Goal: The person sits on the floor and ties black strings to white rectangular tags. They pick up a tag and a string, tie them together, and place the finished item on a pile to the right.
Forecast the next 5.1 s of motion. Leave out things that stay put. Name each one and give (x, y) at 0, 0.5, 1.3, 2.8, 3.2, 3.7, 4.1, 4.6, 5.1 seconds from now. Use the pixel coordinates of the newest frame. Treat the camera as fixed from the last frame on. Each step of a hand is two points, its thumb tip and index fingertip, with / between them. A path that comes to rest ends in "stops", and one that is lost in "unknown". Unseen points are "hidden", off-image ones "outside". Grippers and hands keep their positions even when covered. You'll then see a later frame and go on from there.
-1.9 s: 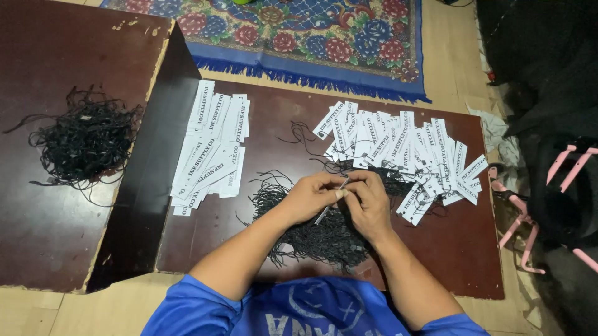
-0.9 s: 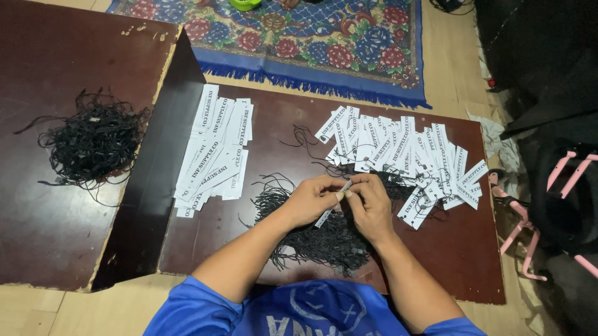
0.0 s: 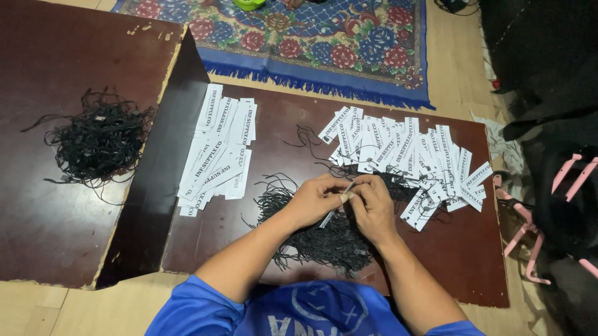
white printed tag: (337, 204) (337, 206) (336, 206) (337, 207) (334, 212) (333, 217) stops
left hand: (346, 197)/(352, 183) (346, 199)/(351, 184) (347, 199)/(351, 186) (346, 201)/(352, 187) (342, 196)/(348, 192) (341, 197)/(345, 196) stops

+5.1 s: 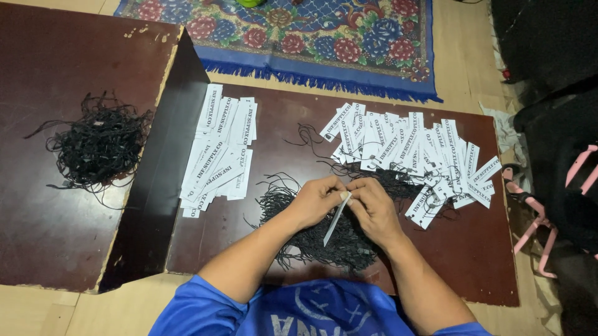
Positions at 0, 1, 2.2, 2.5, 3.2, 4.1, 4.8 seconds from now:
white printed tag: (336, 218) (342, 221) (344, 221) (343, 221) (340, 221) (340, 184) (353, 171)
black string: (347, 189) (346, 190) (345, 190) (345, 190) (342, 191) (335, 197) (340, 188)
left hand: (343, 196)/(345, 196) (344, 196)/(344, 198) (344, 193)/(346, 195) (344, 194)/(345, 196) (342, 194)/(344, 196) (341, 190)/(339, 186) (330, 177)/(325, 182)
right hand: (346, 196)/(348, 201) (349, 195)/(349, 202) (349, 195)/(348, 198) (349, 195)/(346, 197) (347, 198)/(343, 189) (351, 197)/(350, 201) (361, 189)/(359, 193)

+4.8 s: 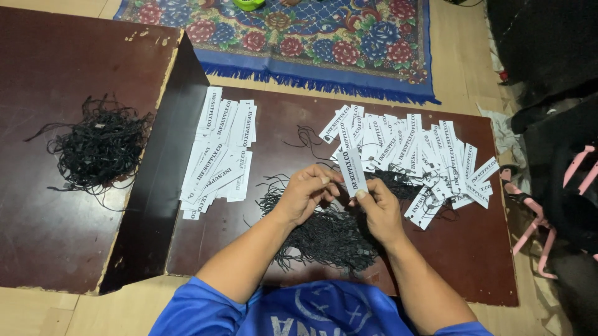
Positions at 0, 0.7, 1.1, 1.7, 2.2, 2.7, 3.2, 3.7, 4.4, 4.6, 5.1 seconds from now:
white printed tag: (352, 173) (358, 166) (369, 162) (379, 157) (389, 152) (401, 147) (407, 144) stops
black string: (340, 189) (340, 184) (345, 180) (348, 178) (349, 174) (353, 172) (356, 170) (357, 173) hidden hidden hidden
left hand: (329, 179)/(324, 183) (325, 175)/(320, 178) (324, 175)/(320, 178) (322, 173)/(318, 175) (318, 170)/(317, 171) (315, 166)/(318, 163) (310, 161)/(315, 148) (309, 163)/(312, 148) (332, 189)/(338, 176) (331, 193)/(338, 182) (337, 200)/(343, 191)
right hand: (360, 190)/(358, 195) (366, 186)/(362, 189) (374, 182)/(371, 184) (383, 180)/(379, 182) (389, 178)/(389, 180) (398, 174)/(398, 176) (408, 171)/(405, 173) (403, 173)/(401, 175) (346, 204)/(344, 205) (341, 212)/(344, 213) (347, 212)/(351, 211)

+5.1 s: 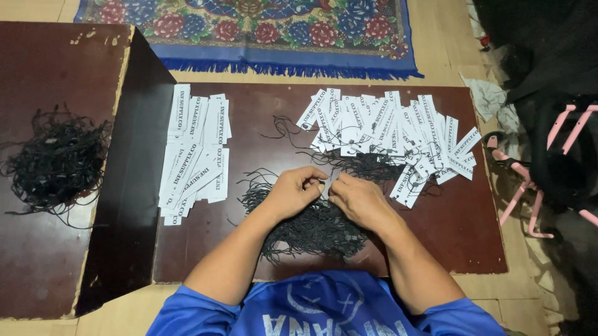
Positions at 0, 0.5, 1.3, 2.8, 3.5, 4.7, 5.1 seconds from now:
left hand: (321, 188)/(326, 179) (323, 190)/(327, 179) (319, 190)/(318, 186) (320, 186)/(323, 176) (321, 188)/(328, 170) (321, 185)/(320, 185) (254, 144)/(247, 135)
right hand: (334, 199)/(337, 198) (333, 196)/(336, 197) (342, 186)/(337, 181) (328, 185)/(326, 189) (324, 192)/(323, 193) (326, 190)/(327, 197) (323, 197)/(322, 204)

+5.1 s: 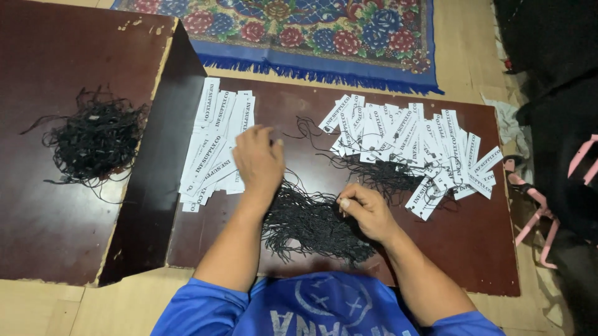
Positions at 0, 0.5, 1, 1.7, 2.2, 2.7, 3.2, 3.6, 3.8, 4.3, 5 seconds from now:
white printed tag: (207, 161) (207, 162) (207, 164) (211, 160) (306, 177) (329, 186) (347, 183) (337, 194) (334, 187) (334, 197) (339, 194)
black string: (341, 204) (342, 206) (343, 203) (344, 202) (344, 201) (340, 201) (365, 179) (355, 188) (358, 183) (351, 186) (348, 186)
left hand: (278, 142)/(272, 132) (223, 148)/(210, 145) (216, 131)/(213, 133) (225, 126)/(225, 129) (305, 157)/(302, 151) (333, 173)/(324, 152) (331, 185)/(336, 173) (341, 184)/(346, 184) (338, 179)/(348, 167) (348, 193)/(355, 174) (345, 183)/(353, 181)
right hand: (340, 199)/(339, 207) (340, 198)/(341, 207) (341, 195)/(341, 202) (344, 194)/(342, 200) (347, 195)/(344, 198) (339, 193)/(337, 200) (368, 176)/(364, 180) (356, 184)/(352, 189) (361, 178)/(359, 182) (356, 180)/(355, 185) (351, 184)/(353, 190)

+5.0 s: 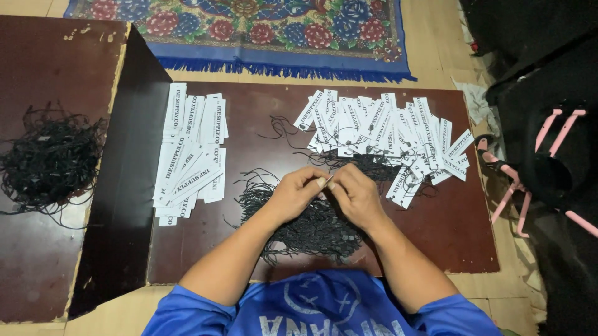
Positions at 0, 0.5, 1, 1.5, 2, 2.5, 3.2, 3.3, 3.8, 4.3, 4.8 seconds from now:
white printed tag: (319, 191) (311, 205) (311, 208) (307, 208) (318, 180) (342, 151) (377, 131) (382, 131) (414, 129) (411, 131) (398, 127)
black string: (327, 183) (328, 184) (327, 183) (324, 187) (316, 189) (309, 169) (325, 160) (329, 159) (351, 158) (353, 158) hidden
left hand: (323, 180)/(331, 177) (326, 185)/(325, 185) (324, 184)/(325, 184) (324, 187)/(325, 188) (304, 171)/(307, 173) (269, 148)/(265, 149) (285, 156)/(281, 157) (286, 158)/(285, 160) stops
right hand: (330, 180)/(332, 186) (326, 187)/(330, 195) (327, 188)/(331, 185) (326, 191)/(320, 183) (330, 186)/(330, 190) (347, 171)/(347, 173) (374, 159)/(379, 154) (380, 156)/(391, 147) (416, 149)/(414, 144) (423, 149)/(422, 147) (377, 156)/(375, 159)

